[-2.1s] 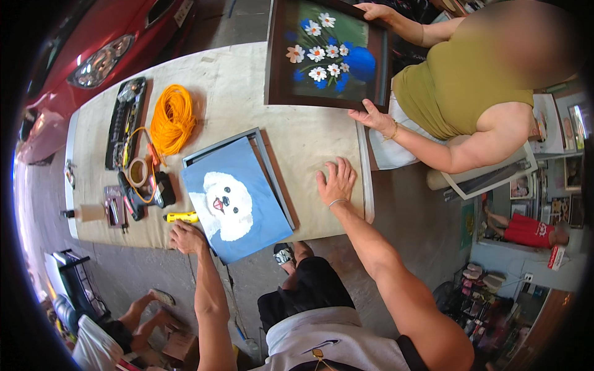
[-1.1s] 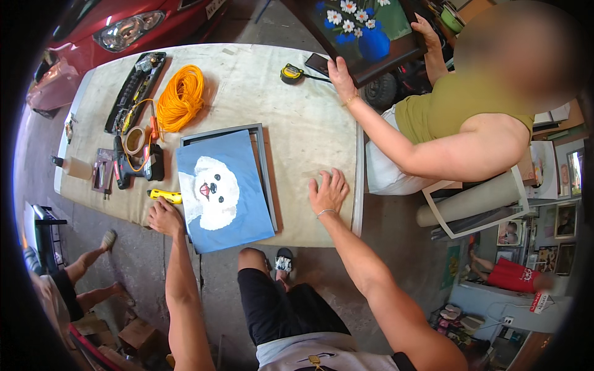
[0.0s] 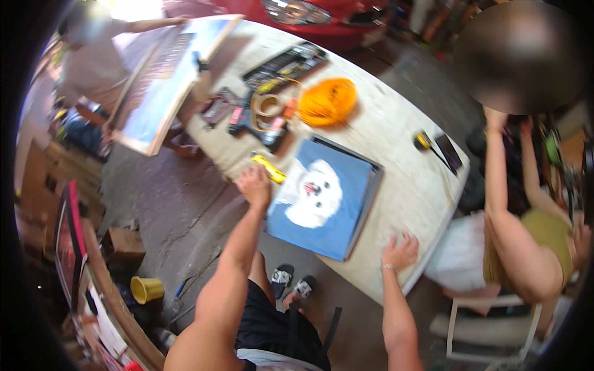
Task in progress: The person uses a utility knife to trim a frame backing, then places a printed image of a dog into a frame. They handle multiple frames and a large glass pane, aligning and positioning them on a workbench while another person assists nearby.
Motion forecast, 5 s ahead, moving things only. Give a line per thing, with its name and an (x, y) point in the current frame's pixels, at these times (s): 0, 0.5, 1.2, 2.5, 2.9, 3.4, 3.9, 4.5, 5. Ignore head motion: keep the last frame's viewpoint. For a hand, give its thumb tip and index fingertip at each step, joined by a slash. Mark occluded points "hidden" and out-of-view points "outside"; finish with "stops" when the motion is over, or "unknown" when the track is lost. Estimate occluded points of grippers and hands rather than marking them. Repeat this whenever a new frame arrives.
right hand: (394, 237)/(405, 235) (395, 237)/(406, 235) (394, 237)/(405, 236) (389, 239)/(402, 235) (391, 275)/(406, 266) (397, 276)/(412, 272) (402, 275)/(415, 271) (395, 276)/(410, 272) (394, 275)/(410, 271)

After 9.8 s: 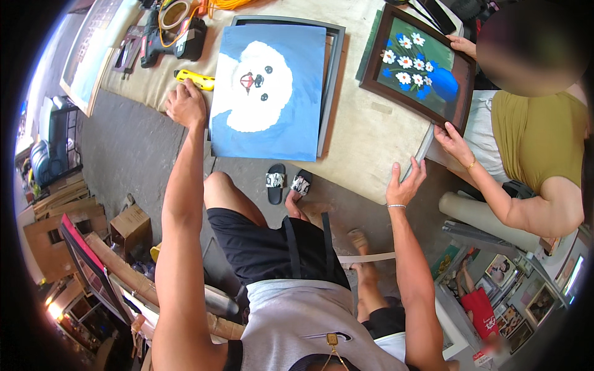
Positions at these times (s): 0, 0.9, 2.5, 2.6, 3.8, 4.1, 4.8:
right hand: (396, 164)/(413, 157) (394, 166)/(412, 159) (390, 164)/(408, 158) (390, 164)/(408, 157) (305, 183)/(313, 155) (297, 180)/(304, 150) (381, 165)/(399, 154)

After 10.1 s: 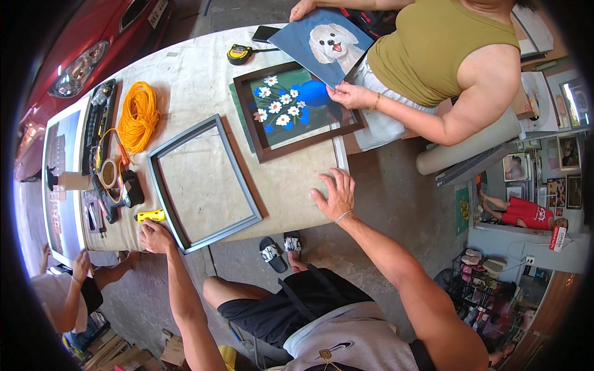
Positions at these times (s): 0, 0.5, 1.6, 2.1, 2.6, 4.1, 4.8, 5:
left hand: (146, 218)/(146, 224) (146, 218)/(146, 224) (146, 218)/(147, 224) (150, 219)/(151, 223) (151, 217)/(154, 222) (158, 218)/(162, 224) (165, 221)/(171, 236) (156, 225)/(166, 239)

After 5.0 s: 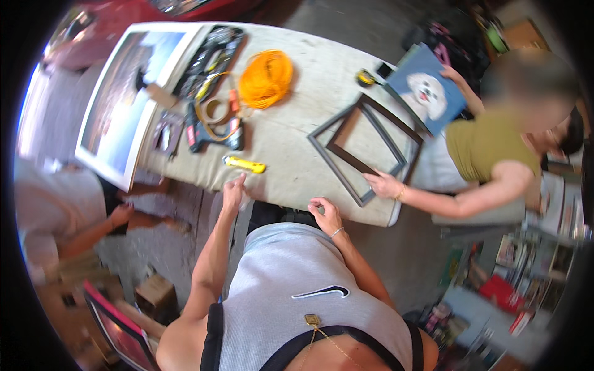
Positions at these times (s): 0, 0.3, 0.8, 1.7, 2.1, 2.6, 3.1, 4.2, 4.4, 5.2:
crumpled white paper: hidden (243, 225) (246, 248) (204, 308) (200, 309) (149, 302) hidden hidden hidden hidden
left hand: (242, 173)/(243, 189) (223, 197)/(234, 213) (222, 242)/(234, 235) (198, 311)/(198, 308) (195, 307)/(200, 310) (150, 309)/(154, 308) (212, 297)/(213, 296) (108, 180)/(116, 174) (132, 168)/(135, 166) (203, 158)/(194, 130)
right hand: (310, 206)/(312, 202) (281, 217)/(277, 205) (253, 258)/(237, 253) (196, 307)/(198, 308) (204, 278)/(205, 273) (216, 297)/(218, 295) (196, 293)/(197, 289) (154, 174)/(157, 170) (153, 173)/(157, 169) (251, 179)/(254, 168)

